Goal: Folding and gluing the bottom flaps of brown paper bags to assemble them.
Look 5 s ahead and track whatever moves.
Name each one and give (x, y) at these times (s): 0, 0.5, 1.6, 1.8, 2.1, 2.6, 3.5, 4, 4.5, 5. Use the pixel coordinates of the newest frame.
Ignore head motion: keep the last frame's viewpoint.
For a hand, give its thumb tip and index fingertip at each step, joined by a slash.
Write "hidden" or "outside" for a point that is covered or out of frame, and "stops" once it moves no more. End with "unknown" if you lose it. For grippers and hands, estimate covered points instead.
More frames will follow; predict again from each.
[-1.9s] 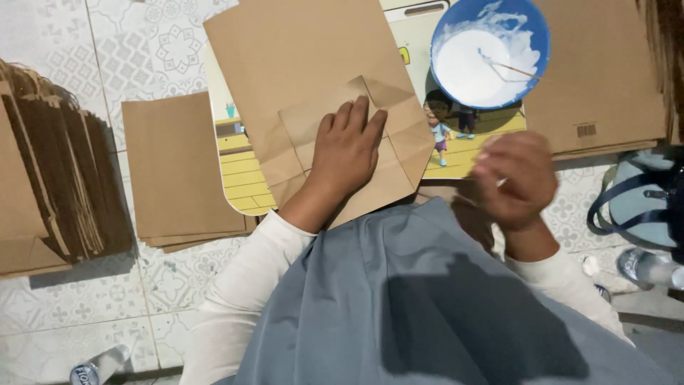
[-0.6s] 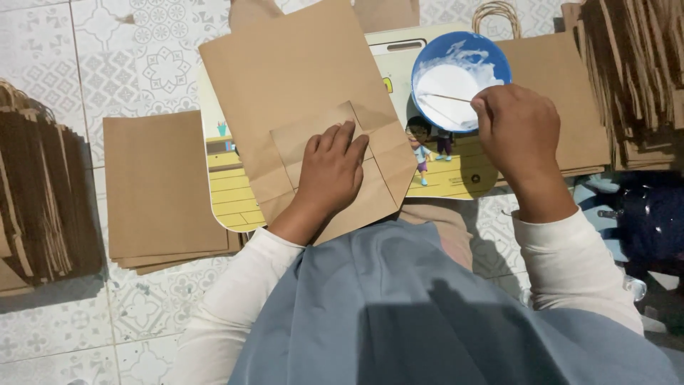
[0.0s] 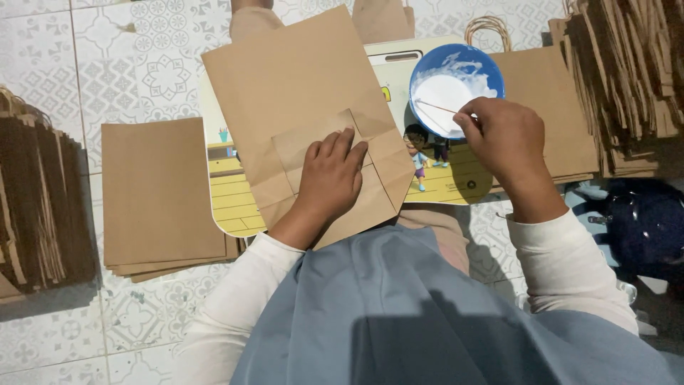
thin glue applicator stick: (439, 108) (441, 106) (445, 90) (446, 81) (438, 86) (436, 88) (437, 91) (451, 89) (397, 144) (388, 149)
left hand: (358, 165)/(365, 144) (358, 164)/(365, 144) (358, 164)/(365, 144) (357, 165)/(361, 139) (358, 163)/(365, 143) (359, 165)/(365, 144) (358, 164)/(364, 145) (356, 168)/(363, 148) (351, 181)/(361, 162) (350, 182)/(360, 165)
right hand: (466, 116)/(467, 111) (466, 112)/(465, 109) (471, 100)/(467, 96) (469, 91)/(464, 84) (456, 98)/(453, 91) (458, 96)/(452, 91) (457, 98)/(449, 91) (481, 102)/(467, 95) (419, 157)/(418, 149) (417, 163)/(415, 154)

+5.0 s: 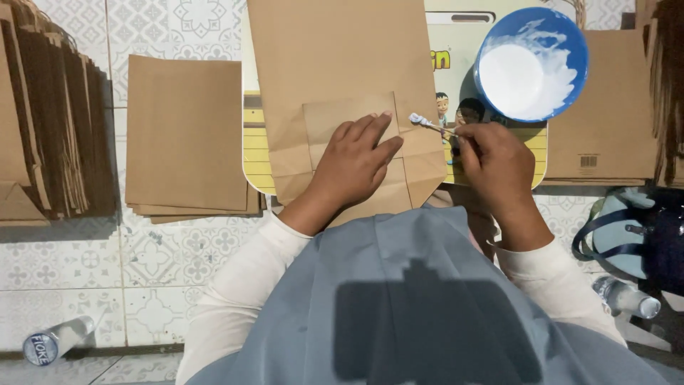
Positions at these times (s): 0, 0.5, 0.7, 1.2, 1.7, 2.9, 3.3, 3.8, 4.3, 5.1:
thin glue applicator stick: (433, 126) (416, 107) (423, 119) (431, 126) (432, 125) (422, 99) (442, 119) (450, 126) (428, 107) (445, 121)
left hand: (386, 157)/(400, 140) (384, 157)/(398, 139) (384, 156)/(397, 139) (385, 158)/(394, 130) (378, 151)/(388, 138) (300, 126)/(310, 118) stops
right hand: (460, 145)/(460, 135) (439, 122)/(435, 111) (447, 135)/(446, 125) (456, 146)/(454, 136) (455, 142)/(455, 135) (447, 115)/(442, 108) (465, 137)/(463, 129) (472, 143)/(469, 132) (454, 123)/(448, 116) (473, 141)/(471, 132)

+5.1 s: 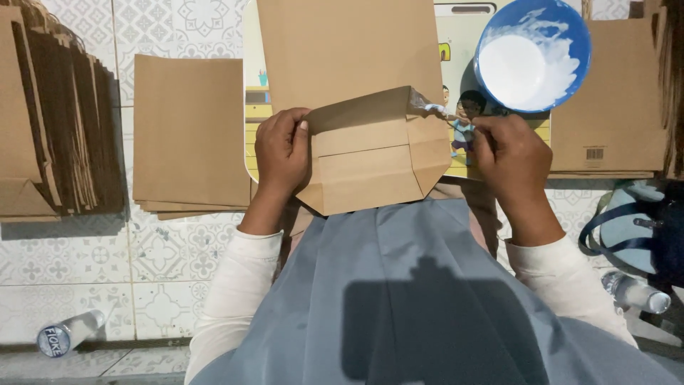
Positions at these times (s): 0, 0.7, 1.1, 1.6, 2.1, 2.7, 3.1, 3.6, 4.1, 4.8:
brown paper bag with folded bottom: (355, 88) (354, 87) (349, 86) (347, 87) (342, 77) stops
thin glue applicator stick: (450, 115) (439, 119) (425, 97) (397, 107) (332, 112) (331, 105) (316, 139) (309, 144) (313, 142) (322, 132)
left hand: (303, 124)/(312, 115) (303, 123)/(312, 116) (298, 123)/(307, 110) (293, 125)/(295, 94) (298, 124)/(287, 89) (295, 128)/(285, 86) (294, 129)/(283, 88) (286, 120)/(281, 89) stops
right hand: (478, 137)/(476, 127) (463, 138)/(460, 130) (450, 114)/(443, 109) (423, 117)/(417, 110) (366, 115)/(354, 114) (365, 113)/(353, 110) (338, 146)/(336, 139) (328, 149)/(328, 143) (330, 148)/(331, 143) (350, 142)/(342, 130)

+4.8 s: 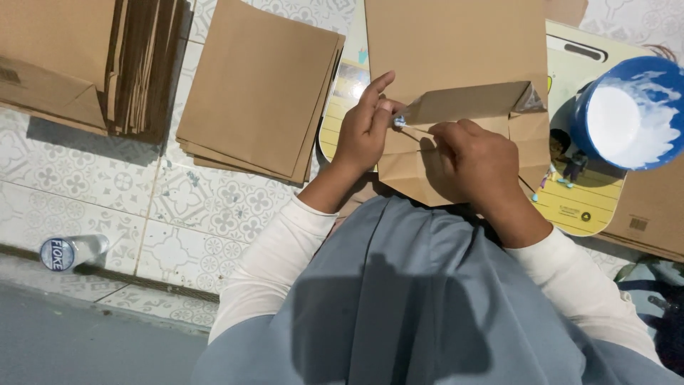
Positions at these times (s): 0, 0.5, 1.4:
thin glue applicator stick: (415, 127) (432, 105) (420, 129)
right hand: (439, 146)/(437, 133) (465, 123)/(460, 111) (440, 143)/(444, 137)

